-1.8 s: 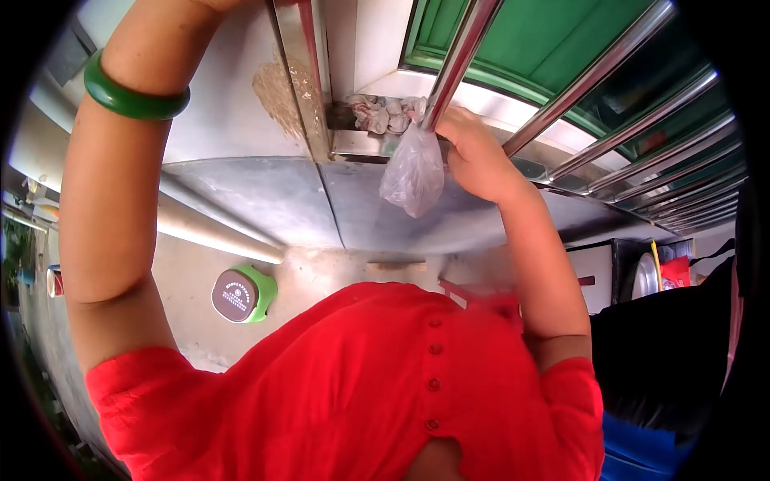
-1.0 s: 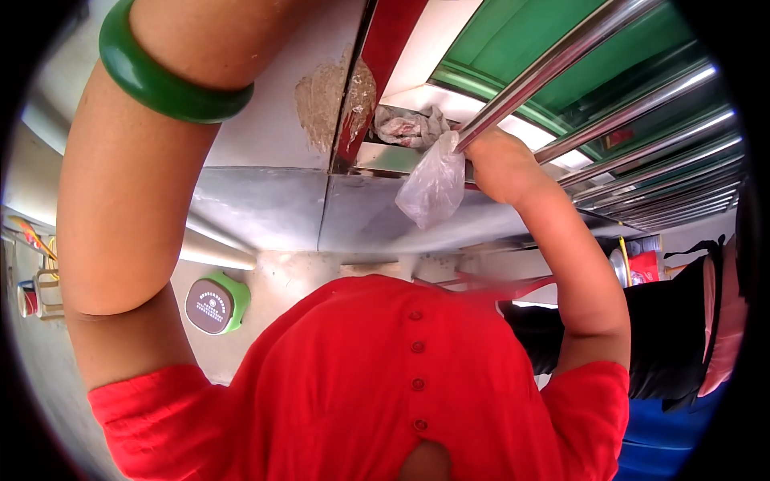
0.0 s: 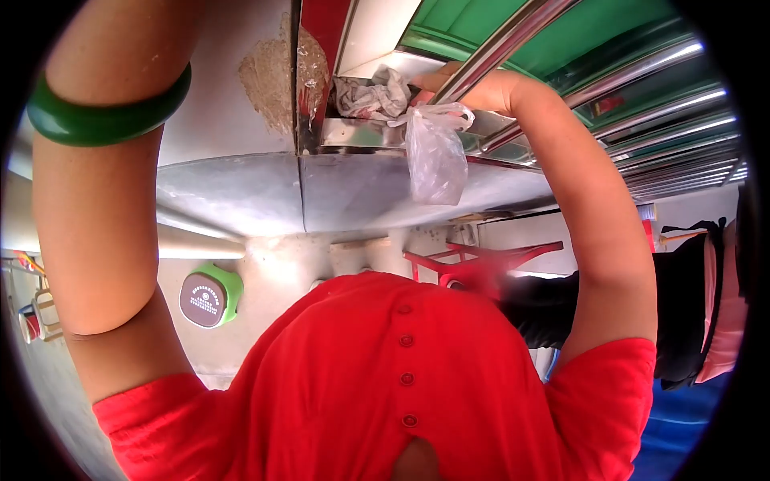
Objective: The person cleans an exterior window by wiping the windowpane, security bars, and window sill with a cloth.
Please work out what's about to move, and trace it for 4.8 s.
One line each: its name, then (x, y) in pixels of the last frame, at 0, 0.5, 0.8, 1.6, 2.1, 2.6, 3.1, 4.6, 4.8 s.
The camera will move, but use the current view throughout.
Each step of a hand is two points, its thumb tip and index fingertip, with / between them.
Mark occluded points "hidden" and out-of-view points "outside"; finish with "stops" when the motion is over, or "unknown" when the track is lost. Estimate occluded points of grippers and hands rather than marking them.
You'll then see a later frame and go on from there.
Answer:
crumpled beige cloth with red pattern: (373, 96) (371, 102) (367, 110) (407, 106) (458, 111) (451, 114) (464, 115) (500, 124) (500, 124)
right hand: (408, 90)/(404, 103) (420, 49)/(405, 86) (361, 51)/(323, 77) (460, 109)/(455, 111) (524, 128)/(508, 110) (498, 135)/(465, 103) (493, 127)/(477, 112) (520, 146)/(514, 145) (520, 137)/(518, 137)

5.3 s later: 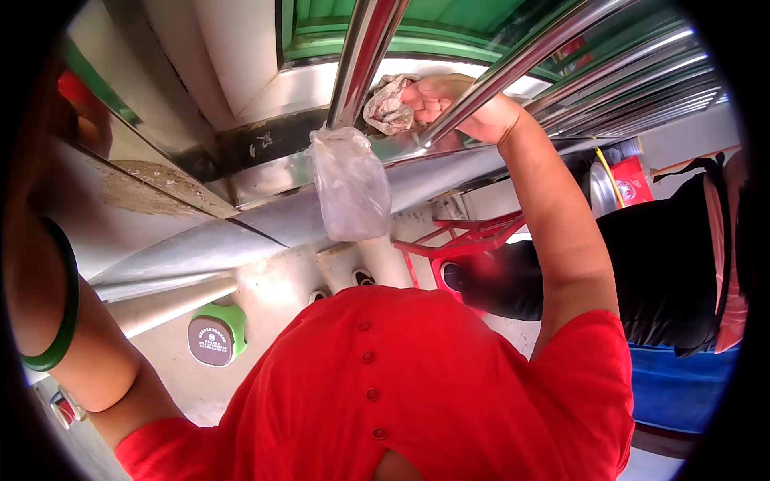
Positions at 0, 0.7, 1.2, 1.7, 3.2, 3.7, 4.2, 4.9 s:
crumpled beige cloth with red pattern: (390, 106) (436, 107) (386, 108) (480, 105) hidden hidden (477, 105) (503, 110)
right hand: (420, 91)/(402, 93) (440, 113)/(457, 108) (416, 99)/(407, 106) (473, 136)/(465, 125) unknown

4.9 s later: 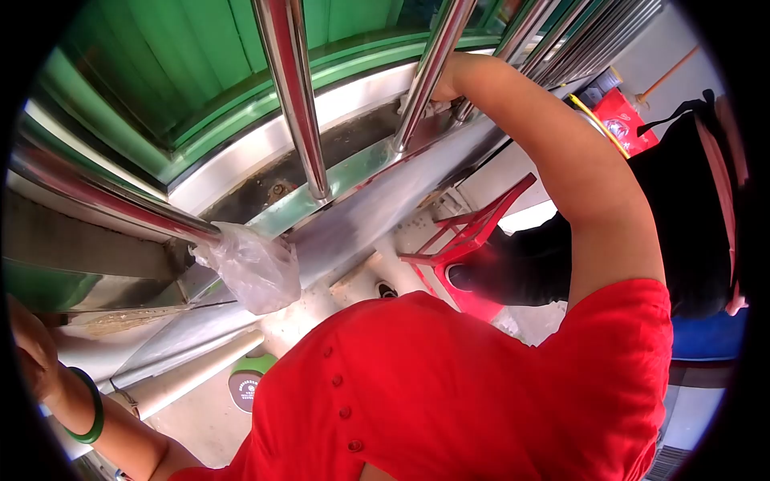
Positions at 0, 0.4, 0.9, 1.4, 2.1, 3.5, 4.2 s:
crumpled beige cloth with red pattern: (421, 106) (450, 92) (450, 92) (509, 68) (491, 81) (496, 80) (500, 75)
right hand: (424, 103)/(413, 104) (500, 126)/(490, 115) (477, 108)/(456, 98) (482, 85)/(482, 74) (525, 90)/(508, 74) (500, 87)/(487, 83) (517, 98)/(512, 89)

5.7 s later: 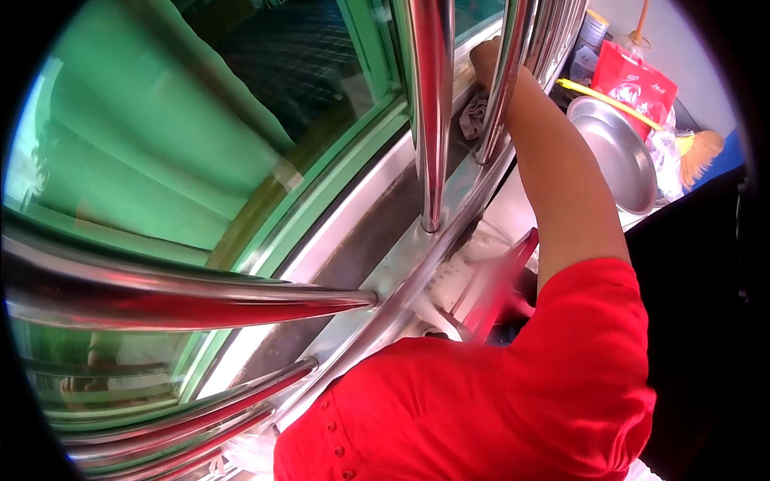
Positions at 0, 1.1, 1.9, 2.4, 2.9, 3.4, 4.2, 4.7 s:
crumpled beige cloth with red pattern: (475, 114) (453, 130) (473, 106) (476, 104) (478, 101) (480, 99) (490, 95) (517, 42)
left hand: (131, 480)/outside (130, 468)/(115, 469) (125, 456)/(110, 455) unknown
right hand: (487, 81)/(488, 73) (480, 105)/(477, 90) (536, 96)/(510, 77) unknown

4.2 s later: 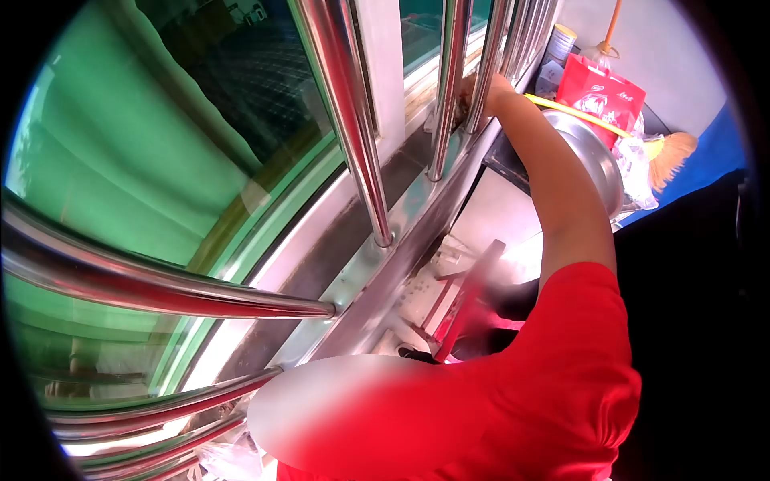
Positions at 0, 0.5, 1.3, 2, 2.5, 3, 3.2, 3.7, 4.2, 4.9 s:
crumpled beige cloth with red pattern: (450, 113) (475, 61) (429, 350) (507, 458) outside (578, 471) (603, 450) (646, 381) (651, 411) (634, 405)
right hand: (470, 101)/(467, 95) (496, 62)/(480, 55) (486, 344)/(457, 318) (525, 457)/(519, 452) outside (591, 474)/(594, 469) (618, 454)/(621, 449) (653, 383)/(656, 376) (656, 418)/(660, 413) (640, 421)/(643, 420)

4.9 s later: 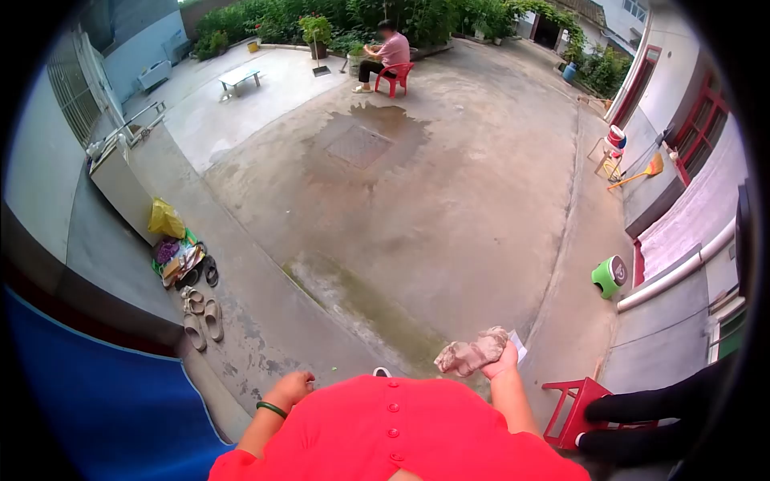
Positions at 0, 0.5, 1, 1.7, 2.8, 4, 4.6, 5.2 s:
crumpled beige cloth with red pattern: (473, 352) (484, 363) (477, 400) (464, 367) (459, 371) (453, 362) stops
left hand: (310, 386)/(312, 381) (319, 338)/(320, 335) (332, 271)/(338, 269) (296, 148)/(295, 136) (283, 321)/(289, 321) (277, 316)/(279, 315) stops
right hand: (499, 332)/(488, 329) (517, 355)/(510, 345) (511, 403)/(506, 392) (493, 364)/(486, 353) (491, 365)/(484, 355) (484, 355)/(477, 343) (483, 353)/(476, 344) (477, 356)/(472, 347)

